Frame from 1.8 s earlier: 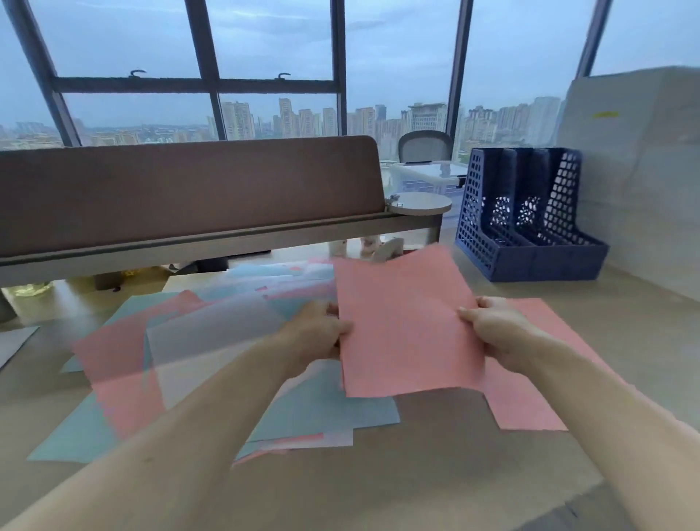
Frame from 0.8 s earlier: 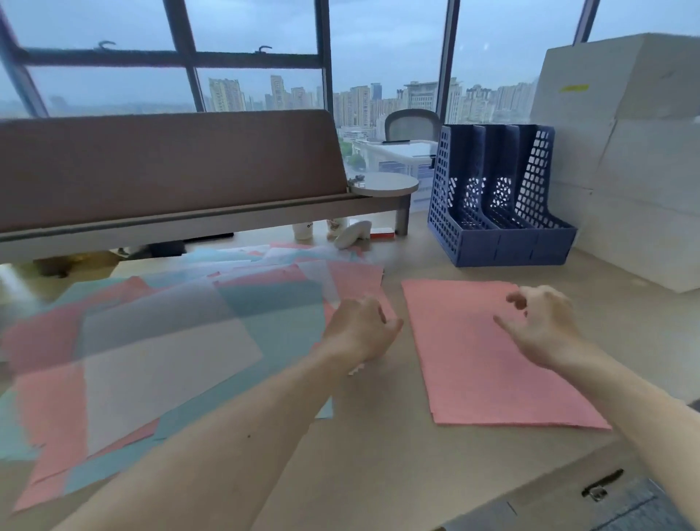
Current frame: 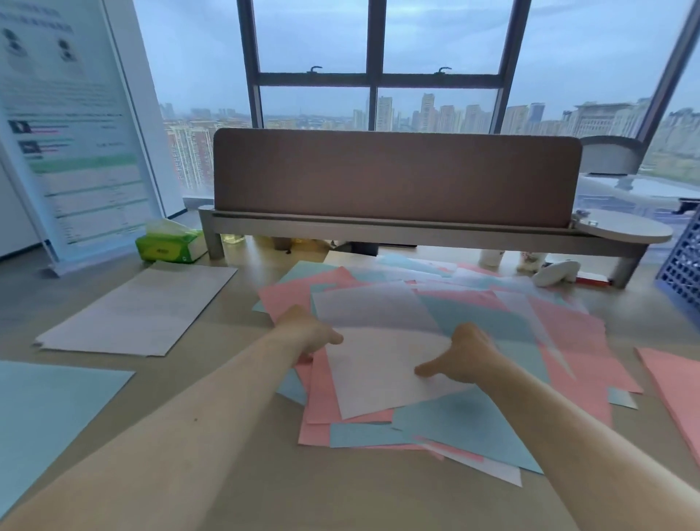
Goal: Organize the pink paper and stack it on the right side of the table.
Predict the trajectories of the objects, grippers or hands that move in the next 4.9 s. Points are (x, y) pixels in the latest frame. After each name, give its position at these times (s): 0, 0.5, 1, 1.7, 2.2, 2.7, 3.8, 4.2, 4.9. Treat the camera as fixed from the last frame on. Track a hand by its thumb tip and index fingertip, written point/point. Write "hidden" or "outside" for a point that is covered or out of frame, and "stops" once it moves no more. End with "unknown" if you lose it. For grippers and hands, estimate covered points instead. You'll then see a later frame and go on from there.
white paper sheet: (381, 345) (356, 318) (175, 289) (143, 307) stops
blue paper sheet: (476, 400) (476, 400) (476, 400) (476, 400) (476, 400) (469, 381) (417, 339) (108, 372) outside
left hand: (340, 339)/(320, 333) (326, 330)/(312, 330) (115, 299)/(108, 299) (111, 302)/(84, 286) (395, 344)/(380, 346) (443, 360)/(423, 350) (368, 314)/(377, 309) outside/(7, 412) outside
right hand: (416, 369)/(451, 344) (397, 325)/(402, 315) (203, 307)/(207, 311) (188, 308)/(201, 320) (435, 339)/(462, 353) (474, 371)/(504, 365) (445, 335)/(470, 331) (192, 344)/(199, 338) (66, 366)/(68, 360)

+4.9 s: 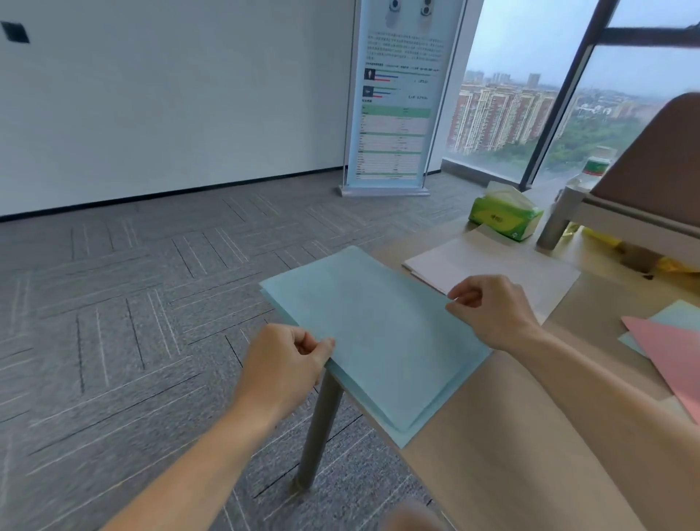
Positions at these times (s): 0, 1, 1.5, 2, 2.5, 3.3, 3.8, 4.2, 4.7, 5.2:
blue paper sheet: (374, 328) (472, 344) stops
left hand: (332, 336)/(322, 372) outside outside outside outside outside outside outside unknown
right hand: (448, 307)/(451, 303) outside outside outside outside outside outside outside unknown

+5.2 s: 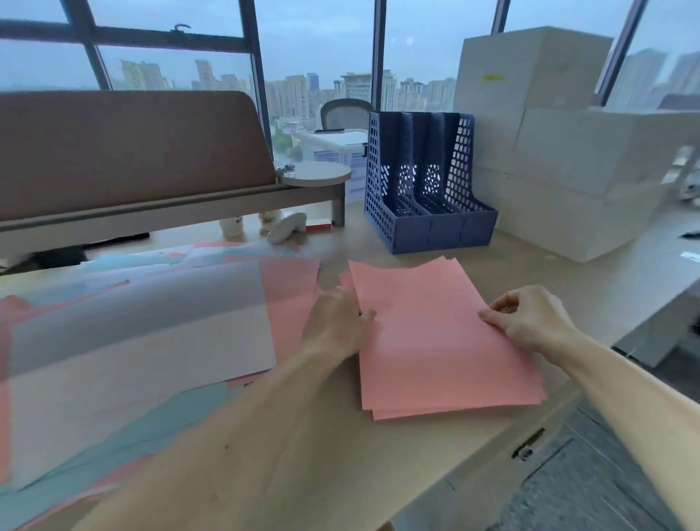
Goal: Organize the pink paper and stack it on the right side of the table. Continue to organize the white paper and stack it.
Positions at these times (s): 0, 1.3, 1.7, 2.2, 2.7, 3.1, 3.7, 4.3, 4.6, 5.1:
bunch of pink paper sheets: (435, 337) (336, 303) stops
bunch of white paper sheets: (137, 350) (145, 348) (131, 349) (102, 367) (111, 357) (23, 339) outside outside outside outside
left hand: (370, 311)/(354, 324) (80, 374)/(16, 366) (61, 360)/(22, 341) (26, 326)/outside (68, 337)/(63, 333) outside outside outside outside outside
right hand: (479, 311)/(487, 316) (203, 333)/(256, 302) (187, 348)/(245, 314) (128, 375)/(179, 336) (145, 371)/(171, 341) (117, 333)/(154, 310) outside outside outside outside

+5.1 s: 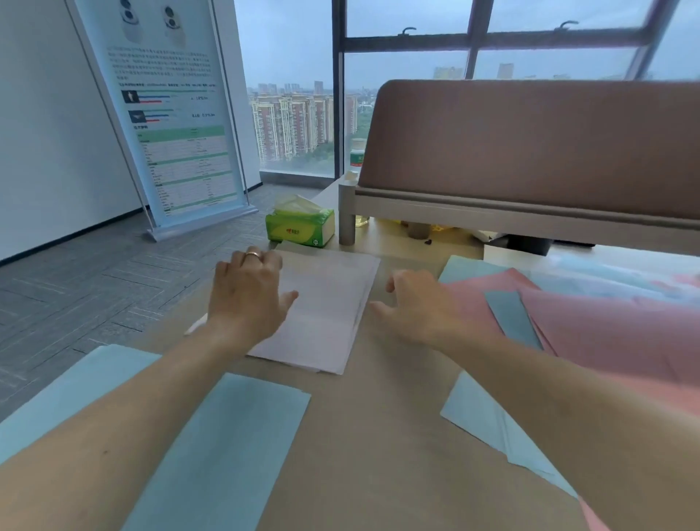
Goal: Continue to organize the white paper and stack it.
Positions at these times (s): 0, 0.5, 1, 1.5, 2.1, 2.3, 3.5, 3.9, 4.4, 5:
bunch of pink paper sheets: (618, 339) (618, 339) (632, 398) (627, 388) (633, 393) (667, 399) outside outside outside outside
left hand: (297, 289)/(275, 264) (621, 384)/(581, 341) (644, 377)/(591, 349) (640, 365)/(599, 358) (613, 356)/(574, 351) (616, 353)/(580, 354) outside outside outside outside
right hand: (370, 299)/(390, 296) outside outside outside outside outside outside outside outside unknown

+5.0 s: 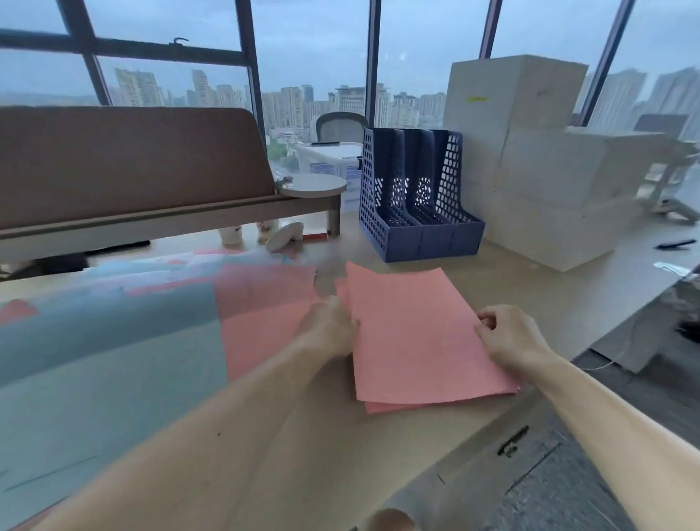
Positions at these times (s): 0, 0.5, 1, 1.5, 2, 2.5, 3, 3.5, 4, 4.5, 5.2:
bunch of pink paper sheets: (421, 334) (416, 335) (268, 316) stops
bunch of blue paper sheets: (109, 367) (109, 367) (109, 367) (55, 382) (23, 395) outside outside outside outside outside hidden
left hand: (354, 324)/(343, 330) (360, 325)/(340, 320) (109, 338)/(80, 342) outside outside outside outside outside outside outside unknown
right hand: (479, 326)/(471, 333) (468, 324)/(481, 338) (244, 323)/(264, 300) (147, 335)/(165, 335) (98, 339)/(125, 343) (73, 309)/(114, 289) (48, 265)/(42, 252) (24, 281)/(26, 256) (20, 285)/(16, 279) outside outside

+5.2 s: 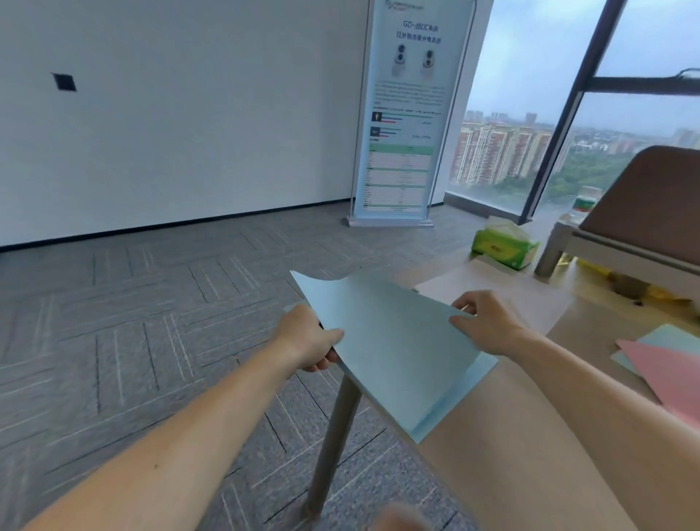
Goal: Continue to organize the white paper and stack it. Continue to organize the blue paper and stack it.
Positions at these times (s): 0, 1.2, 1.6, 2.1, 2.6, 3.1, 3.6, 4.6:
bunch of blue paper sheets: (396, 343) (617, 416) stops
pink paper sheet: (669, 372) (669, 372) (669, 372) (669, 372) outside outside outside outside
left hand: (337, 333)/(335, 343) (405, 371)/(368, 332) (571, 392)/(520, 333) outside outside outside outside outside
right hand: (454, 316)/(452, 315) (428, 336)/(449, 329) (623, 381)/(632, 345) outside outside outside outside outside

